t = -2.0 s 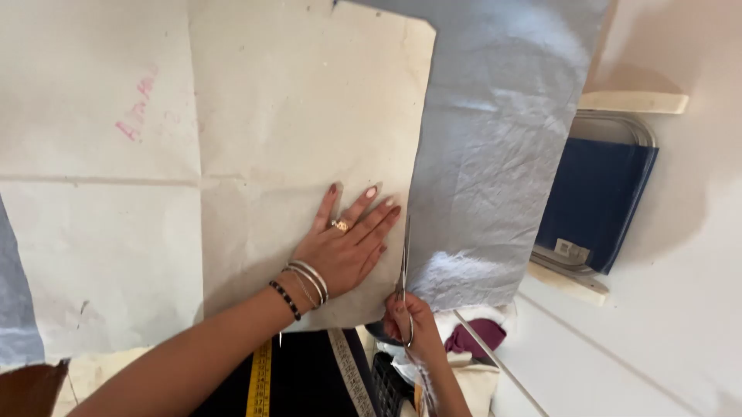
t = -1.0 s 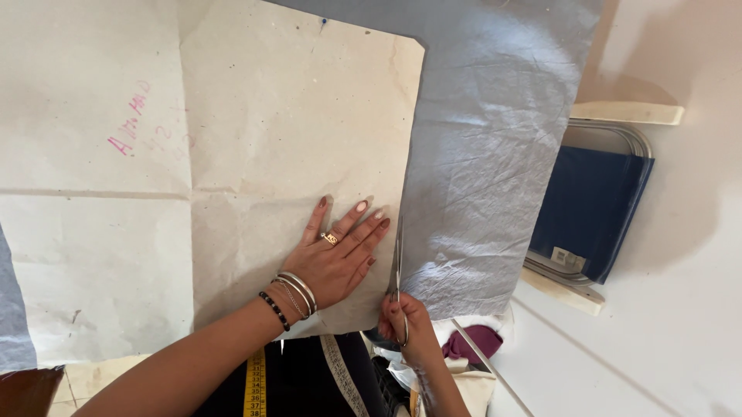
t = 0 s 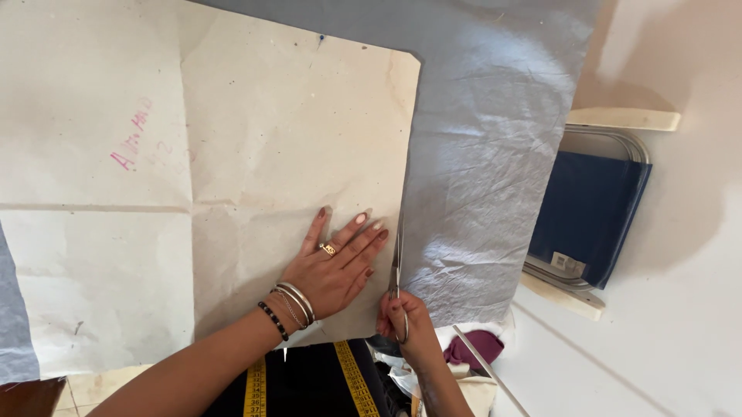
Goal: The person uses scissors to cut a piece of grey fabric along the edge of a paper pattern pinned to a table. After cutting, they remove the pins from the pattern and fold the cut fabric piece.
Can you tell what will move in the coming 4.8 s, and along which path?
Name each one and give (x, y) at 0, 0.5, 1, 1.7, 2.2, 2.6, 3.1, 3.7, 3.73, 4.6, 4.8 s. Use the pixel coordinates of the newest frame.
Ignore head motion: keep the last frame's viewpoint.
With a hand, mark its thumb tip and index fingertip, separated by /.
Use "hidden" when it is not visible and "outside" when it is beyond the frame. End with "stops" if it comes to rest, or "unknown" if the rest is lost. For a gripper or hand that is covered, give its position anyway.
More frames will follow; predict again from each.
metal scissors: (397, 279) (395, 282) (395, 276) (395, 266) (398, 259) (399, 252) (401, 242) (402, 232) (403, 231) (403, 219) (401, 220)
left hand: (371, 268)/(387, 233) (372, 270)/(388, 234) (381, 209)/(407, 177) (379, 206)/(401, 170) (379, 206)/(399, 172) (379, 205)/(399, 170) (380, 204)/(400, 171) (381, 205)/(402, 172) (381, 205)/(402, 172) (398, 115)/(420, 75) (395, 120)/(416, 78)
right hand: (390, 297)/(384, 321) (382, 298)/(382, 318) (389, 290)/(385, 309) (384, 283)/(383, 305) (392, 275)/(387, 296) (386, 270)/(386, 293) (396, 257)/(389, 281) (397, 245)/(392, 270) (397, 244)/(392, 269) (400, 235)/(392, 260) (395, 234)/(391, 261)

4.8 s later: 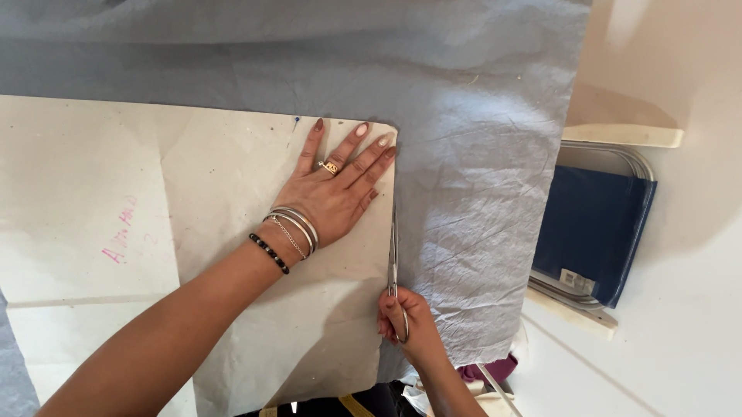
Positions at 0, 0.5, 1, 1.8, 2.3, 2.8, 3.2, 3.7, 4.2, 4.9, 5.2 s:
metal scissors: (393, 278) (395, 268) (396, 258) (401, 237) (400, 226) (402, 211) (404, 203) (405, 196) (406, 196) (469, 245) (447, 232)
left hand: (377, 190)/(395, 151) (374, 191)/(390, 149) (372, 191)/(390, 148) (372, 189)/(388, 144) (372, 191)/(389, 143) (370, 189)/(388, 145) (370, 188)/(388, 145) (366, 167)/(384, 127) (368, 170)/(386, 127) (389, 170)/(391, 142) (327, 258)/(310, 220)
right hand: (387, 295)/(385, 319) (393, 286)/(389, 306) (393, 275)/(390, 299) (397, 254)/(393, 278) (394, 245)/(392, 270) (395, 234)/(393, 258) (392, 225)/(393, 250) (397, 219)/(398, 246) (393, 220)/(398, 247) (458, 280)/(453, 287) (432, 256)/(424, 255)

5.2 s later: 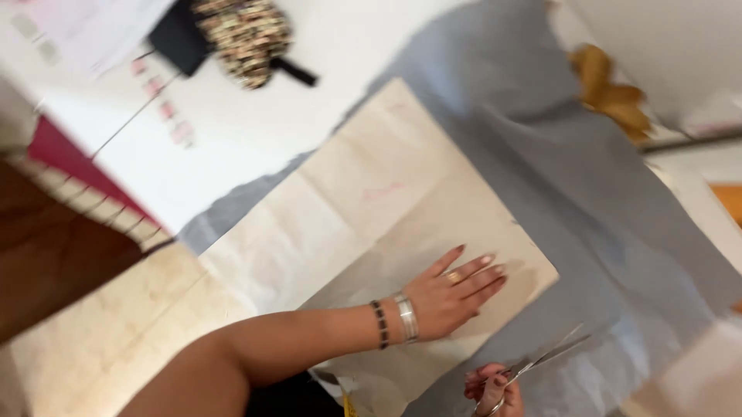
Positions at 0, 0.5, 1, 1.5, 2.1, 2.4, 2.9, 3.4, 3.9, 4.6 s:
metal scissors: (522, 370) (465, 320) (340, 333) (205, 356) (197, 400) (163, 373) (138, 317) (134, 302) (158, 286) (162, 285)
grey fabric: (556, 214) (556, 214) (556, 214) (556, 214) (556, 214) (556, 214) (556, 214) (556, 214) (556, 214) (463, 389)
red chair with brown-draped back: (70, 226) (70, 226) (70, 226) (70, 226) outside outside outside stops
left hand: (479, 308)/(504, 280) (308, 292)/(304, 249) (178, 243)/(185, 217) (131, 275)/(168, 236) outside outside (160, 221)/(167, 228) (158, 224)/(168, 232) (165, 242)/(171, 219) (182, 246)/(171, 242)
right hand: (502, 375)/(485, 371) (443, 330)/(435, 333) (314, 352)/(307, 353) (172, 380)/(177, 366) (169, 413)/(164, 402) (131, 387)/(137, 370) (106, 323)/(101, 322) (99, 312)/(98, 319) (125, 291)/(125, 302) (128, 289)/(125, 303)

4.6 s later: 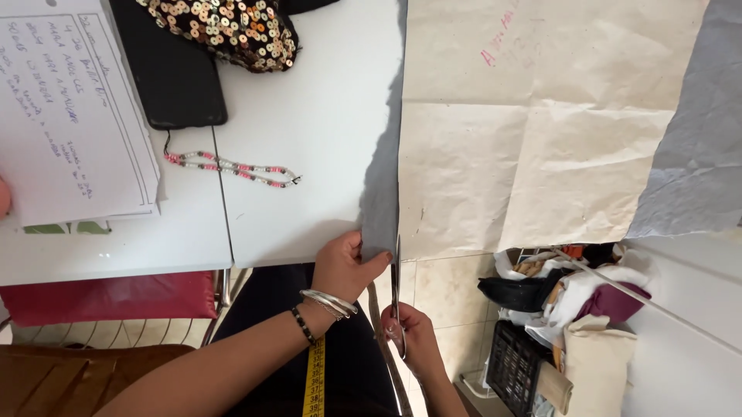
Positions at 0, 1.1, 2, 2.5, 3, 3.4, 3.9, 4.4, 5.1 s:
metal scissors: (395, 294) (395, 295) (398, 279) (397, 278) (404, 265) (404, 268) (410, 250) (409, 251) (407, 234)
grey fabric: (701, 139) (707, 129) (726, 92) (730, 81) outside outside outside outside outside
left hand: (389, 255)/(378, 260) (389, 253)/(370, 263) (387, 261)/(380, 263) (388, 260)/(384, 257) (385, 260)/(387, 244) (386, 260)/(387, 246) (386, 269)/(381, 270) (385, 268)/(383, 263) (383, 275)/(380, 277)
right hand: (387, 319)/(385, 329) (383, 315)/(386, 328) (392, 301)/(389, 312) (388, 301)/(387, 314) (396, 281)/(394, 300) (393, 286)/(393, 301) (402, 266)/(398, 285) (399, 266)/(398, 285) (396, 246)/(392, 269)

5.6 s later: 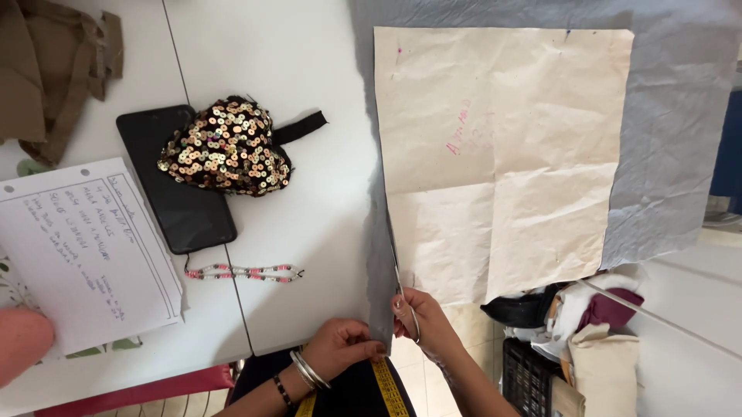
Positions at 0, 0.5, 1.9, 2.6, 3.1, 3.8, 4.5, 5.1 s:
metal scissors: (400, 284) (398, 272) (396, 248) (392, 231) (391, 213) (390, 219) (392, 209) (393, 206)
grey fabric: (661, 58) (659, 59) (663, 50) outside outside outside outside outside
right hand: (393, 296)/(395, 319) (391, 288)/(392, 307) (386, 264)/(394, 287) (383, 245)/(390, 271) (386, 227)/(388, 250) (382, 228)/(381, 249) (391, 226)/(394, 250) (387, 223)/(394, 245)

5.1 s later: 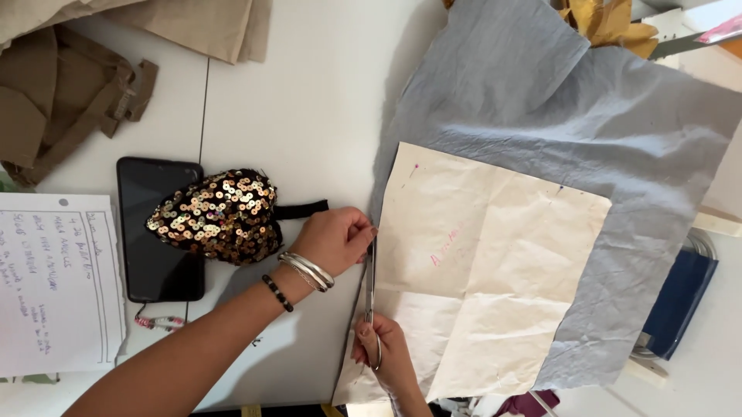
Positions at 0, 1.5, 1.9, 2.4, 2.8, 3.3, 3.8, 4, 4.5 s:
metal scissors: (370, 303) (377, 277) (380, 258) (386, 244) (387, 237) (390, 221) (390, 219) (388, 218) (384, 223)
grey fabric: (562, 160) (571, 165) (575, 160) (578, 166) (578, 161) (583, 161) stops
right hand: (359, 321)/(359, 342) (365, 286)/(364, 309) (373, 266)/(367, 286) (377, 252)/(372, 277) (375, 245)/(369, 272) (382, 230)/(371, 256) (381, 226)/(370, 257) (378, 226)/(370, 255) (379, 234)/(371, 266)

